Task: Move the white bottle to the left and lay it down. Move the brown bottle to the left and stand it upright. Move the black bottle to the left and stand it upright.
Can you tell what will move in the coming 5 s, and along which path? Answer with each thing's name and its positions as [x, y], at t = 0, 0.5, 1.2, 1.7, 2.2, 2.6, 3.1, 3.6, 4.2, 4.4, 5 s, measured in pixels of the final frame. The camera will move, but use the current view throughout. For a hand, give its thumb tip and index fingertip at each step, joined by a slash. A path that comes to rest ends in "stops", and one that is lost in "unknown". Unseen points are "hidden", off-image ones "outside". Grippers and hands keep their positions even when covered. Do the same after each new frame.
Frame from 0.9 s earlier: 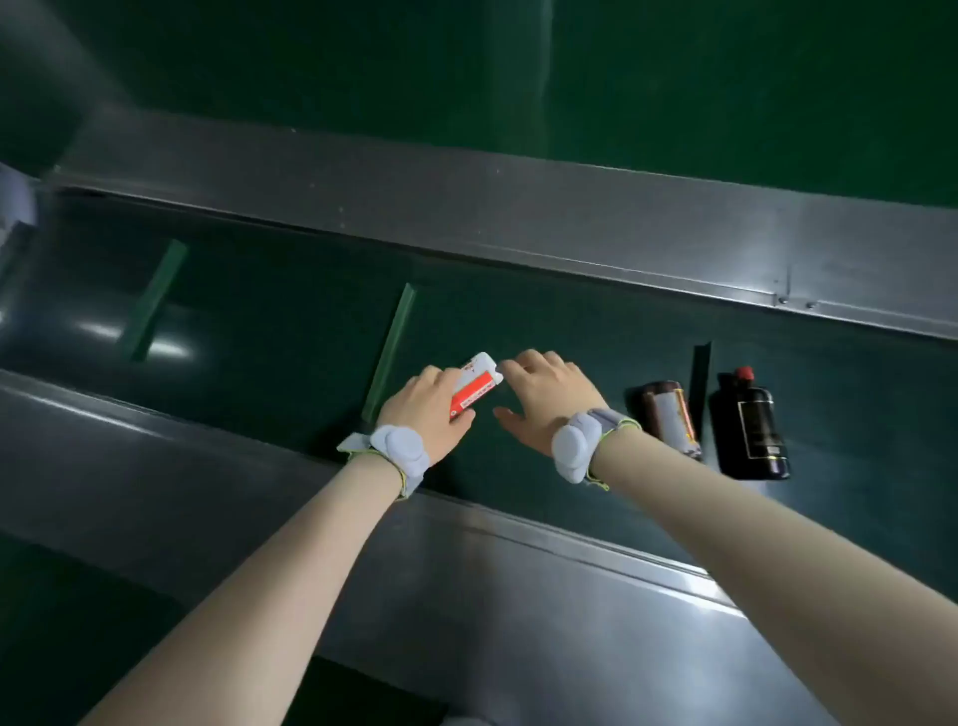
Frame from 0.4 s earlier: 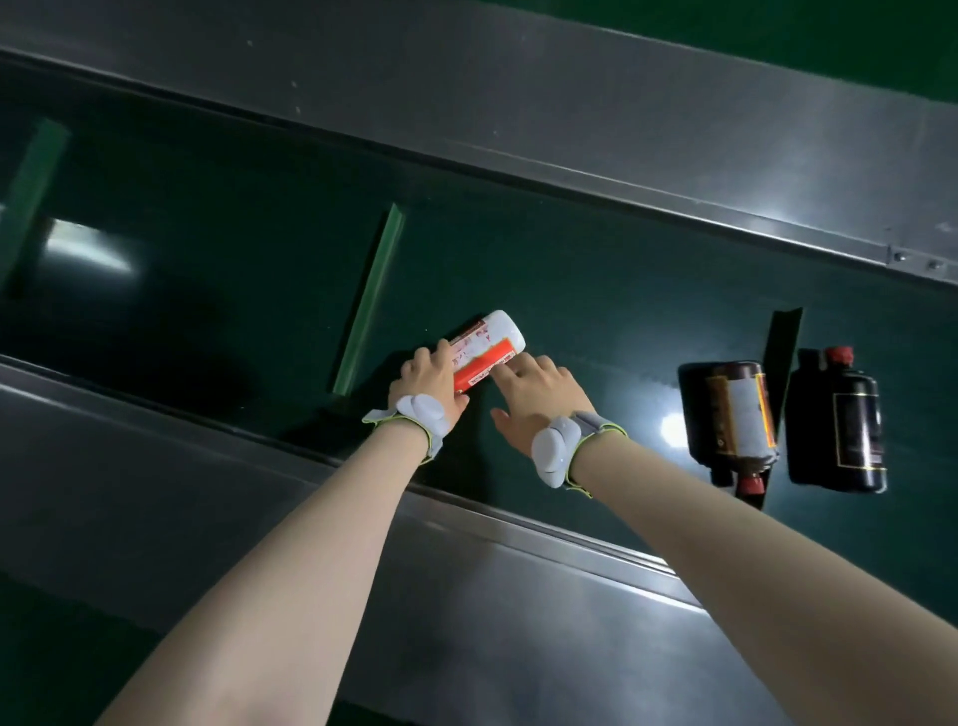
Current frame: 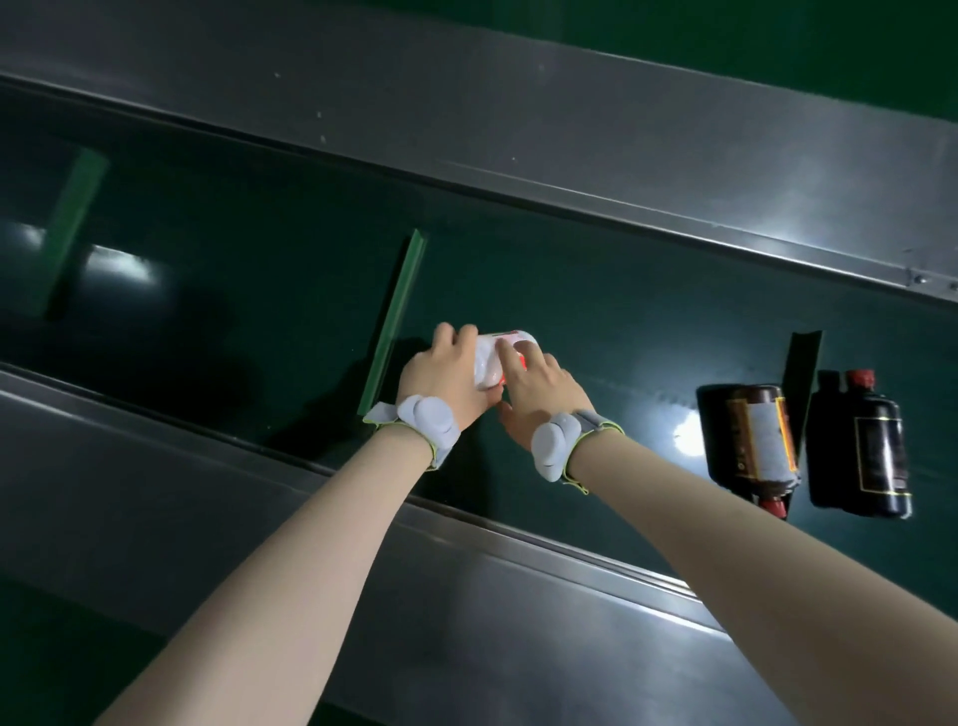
slim white bottle with red label and red cap: [497, 356] [493, 320] [469, 317] stops
brown bottle with red cap: [760, 443] [760, 443] [760, 443] [758, 425] [739, 398] [729, 408] [709, 408] stops
black bottle with red cap: [876, 449] [876, 449] [876, 449] [876, 449] [876, 449] [876, 449] [874, 435] [835, 425] [940, 463] outside outside
left hand: [495, 387]/[463, 348] [485, 338]/[478, 284] [724, 409]/[729, 385] [785, 467]/[807, 454] [779, 445]/[754, 385] [767, 449]/[751, 392] [887, 459]/[883, 433] [869, 468]/[842, 458] outside outside outside
right hand: [509, 397]/[505, 346] [529, 392]/[538, 346] [745, 447]/[777, 417] [769, 516]/[840, 475] [804, 479]/[895, 427] [783, 506]/[829, 463] [884, 485]/[922, 472] [870, 478]/[893, 477] outside outside outside

